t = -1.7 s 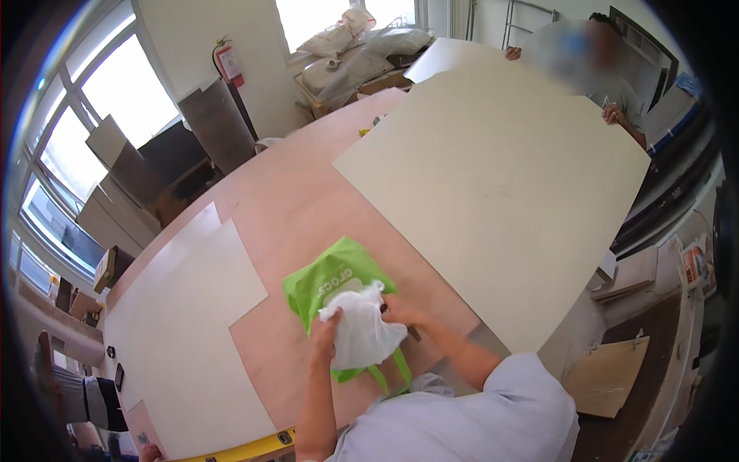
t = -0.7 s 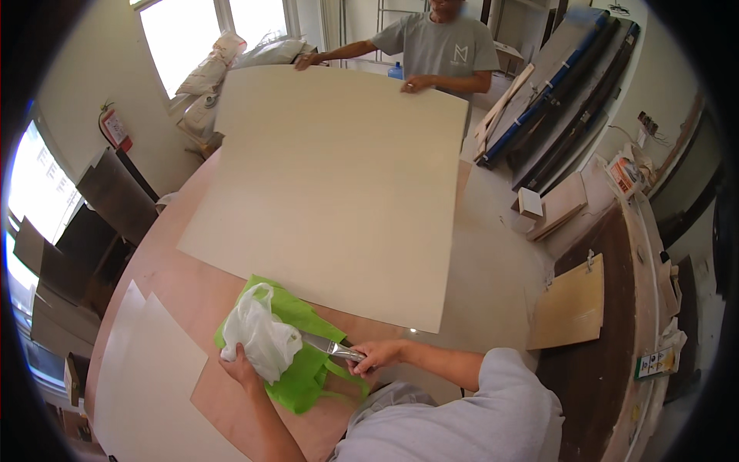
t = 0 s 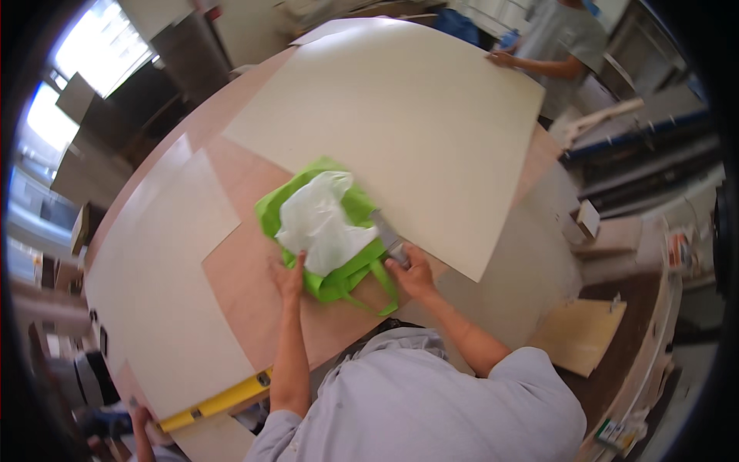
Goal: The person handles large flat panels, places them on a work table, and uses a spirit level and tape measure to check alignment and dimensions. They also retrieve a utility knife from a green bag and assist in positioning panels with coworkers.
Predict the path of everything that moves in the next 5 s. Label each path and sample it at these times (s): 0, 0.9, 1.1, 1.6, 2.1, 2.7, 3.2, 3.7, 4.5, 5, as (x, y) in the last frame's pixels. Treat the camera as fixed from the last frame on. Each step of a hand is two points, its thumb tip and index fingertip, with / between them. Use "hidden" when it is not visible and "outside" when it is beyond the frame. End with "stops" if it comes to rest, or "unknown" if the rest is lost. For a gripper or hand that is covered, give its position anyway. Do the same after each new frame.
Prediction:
white plastic bag: (321, 222) (315, 219) (315, 219) (313, 222) (297, 233) (267, 270) stops
green tote bag: (323, 237) (321, 223) (322, 223) (320, 224) (306, 230) (277, 266) (285, 262) (277, 268) stops
metal knife: (390, 239) (366, 227) (363, 226) (358, 231) (337, 251) (317, 276) (347, 241) (289, 270) (277, 337) (279, 343)
left hand: (303, 253)/(269, 255) (307, 250)/(290, 242) (309, 249)/(287, 241) (309, 249)/(283, 242) (288, 263)/(273, 250) (269, 296)/(253, 289) (277, 295)/(259, 296) (254, 361)/(255, 361) (253, 334)/(252, 333) (308, 340)/(309, 335)
right hand: (387, 266)/(396, 255) (370, 248)/(377, 238) (371, 248)/(380, 243) (366, 254)/(371, 247) (346, 273)/(347, 264) (330, 295)/(330, 285) (353, 265)/(356, 263) (314, 290)/(317, 283) (311, 347)/(295, 337) (387, 374)/(389, 366)

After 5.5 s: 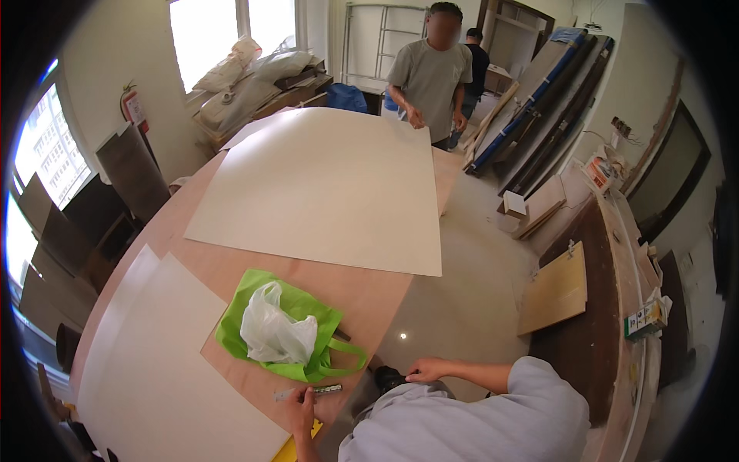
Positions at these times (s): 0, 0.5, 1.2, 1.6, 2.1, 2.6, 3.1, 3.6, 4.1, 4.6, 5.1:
notched cream laminate sheet: (167, 364) (167, 364) (167, 364) (167, 364) (167, 364) (167, 364) (167, 364) (167, 364) (167, 364) (207, 459) (211, 453)
left hand: (311, 389)/(312, 389) (322, 384)/(321, 385) (324, 405)/(324, 405) outside outside outside outside outside outside outside (285, 452)/(286, 442)
right hand: (407, 380)/(409, 378) (407, 382)/(405, 380) (366, 395)/(368, 397) outside/(345, 461) outside outside unknown

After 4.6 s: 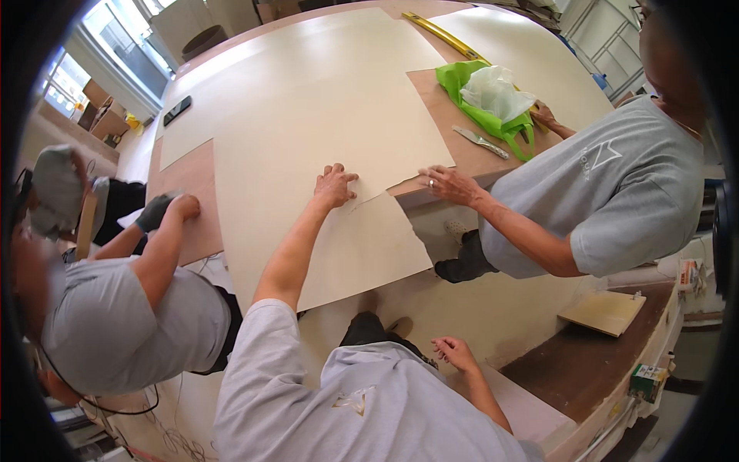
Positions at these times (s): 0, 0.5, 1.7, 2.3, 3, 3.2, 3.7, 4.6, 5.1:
notched cream laminate sheet: (318, 144) (327, 144) (308, 156) (308, 149) (316, 142) (323, 119) (406, 76) stops
left hand: (355, 193)/(358, 178) (408, 179)/(417, 174) (309, 201)/(287, 189) (261, 215)/(231, 214) (274, 216)/(254, 209) (333, 202)/(319, 190) (494, 269)/(492, 258) (602, 225)/(597, 220) (576, 220)/(565, 219)
right hand: (437, 340)/(431, 342) (414, 277)/(409, 276) (412, 191)/(423, 182) (410, 196)/(421, 181) (427, 266)/(430, 252) (458, 306)/(461, 300) (516, 341)/(513, 343) (574, 338)/(569, 342) (650, 231)/(648, 233)

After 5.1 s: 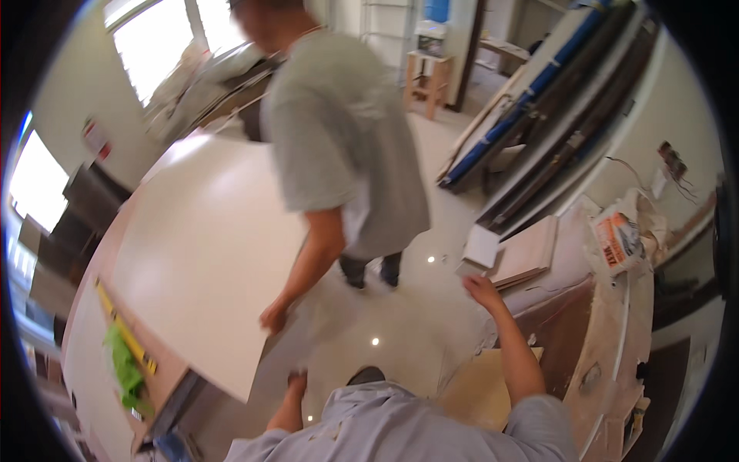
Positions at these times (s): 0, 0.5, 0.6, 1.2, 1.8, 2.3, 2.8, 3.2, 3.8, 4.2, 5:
left hand: (309, 371)/(300, 373) (405, 265)/(402, 263) (432, 220)/(430, 217) (399, 158)/(398, 162) (425, 96)/(424, 97) (460, 80)/(460, 81) (504, 66)/(504, 68) (507, 66)/(506, 68) (513, 54)/(513, 55) (504, 55)/(504, 56) (507, 50)/(506, 52)
right hand: (463, 285)/(463, 288) (456, 229)/(457, 232) (473, 238)/(475, 243) (445, 132)/(445, 136) (458, 140)/(459, 145) (484, 80)/(485, 82) (505, 106)/(506, 108) (524, 112)/(525, 114) (524, 61)/(523, 62) (518, 56)/(520, 56) (507, 48)/(505, 49)

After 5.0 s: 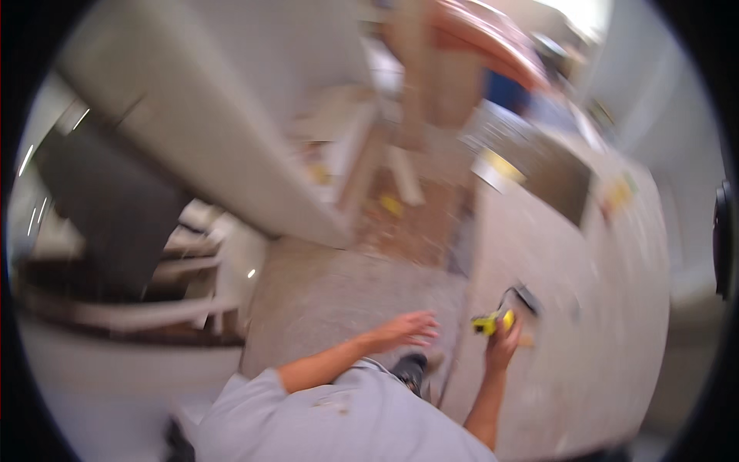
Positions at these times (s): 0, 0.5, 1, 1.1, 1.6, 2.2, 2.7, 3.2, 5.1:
yellow and black tape measure: (493, 323) (259, 311) (207, 308) (196, 311) (167, 304) (179, 339) (195, 371) (217, 348) (195, 212)
left hand: (419, 318)/(429, 315) (272, 308)/(278, 299) (204, 311)/(213, 312) (194, 316)/(200, 317) (146, 335)/(149, 335) (144, 342)/(148, 342) (156, 336)/(160, 334) (175, 293)/(179, 293) (164, 219)/(166, 218)
right hand: (503, 322)/(512, 311) (262, 325)/(257, 297) (211, 315)/(205, 306) (197, 316)/(195, 310) (178, 309)/(179, 303) (189, 343)/(190, 332) (227, 370)/(230, 359) (251, 348)/(259, 339) (193, 209)/(195, 211)

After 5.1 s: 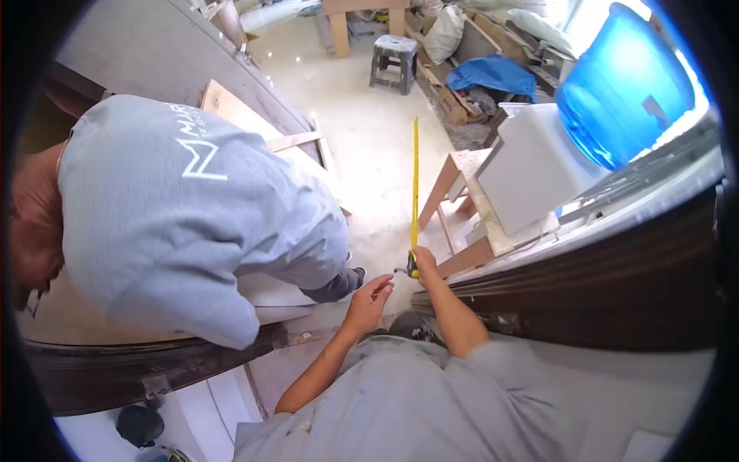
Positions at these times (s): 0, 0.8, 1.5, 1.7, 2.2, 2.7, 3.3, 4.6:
yellow and black tape measure: (413, 266) (419, 195) (359, 72) (343, 58) (336, 82) (339, 79) (348, 69) (342, 156)
left hand: (390, 291)/(392, 280) (326, 165)/(328, 169) (334, 65)/(338, 71) (318, 61)/(323, 66) (342, 114)/(343, 114) (364, 119)/(363, 120) (354, 110)/(353, 112) (375, 216)/(370, 217)
right hand: (414, 250)/(411, 251) (413, 184)/(411, 187) (357, 74)/(353, 76) (340, 61)/(336, 65) (337, 84)/(334, 91) (344, 82)/(341, 91) (347, 73)/(344, 86) (341, 164)/(336, 184)

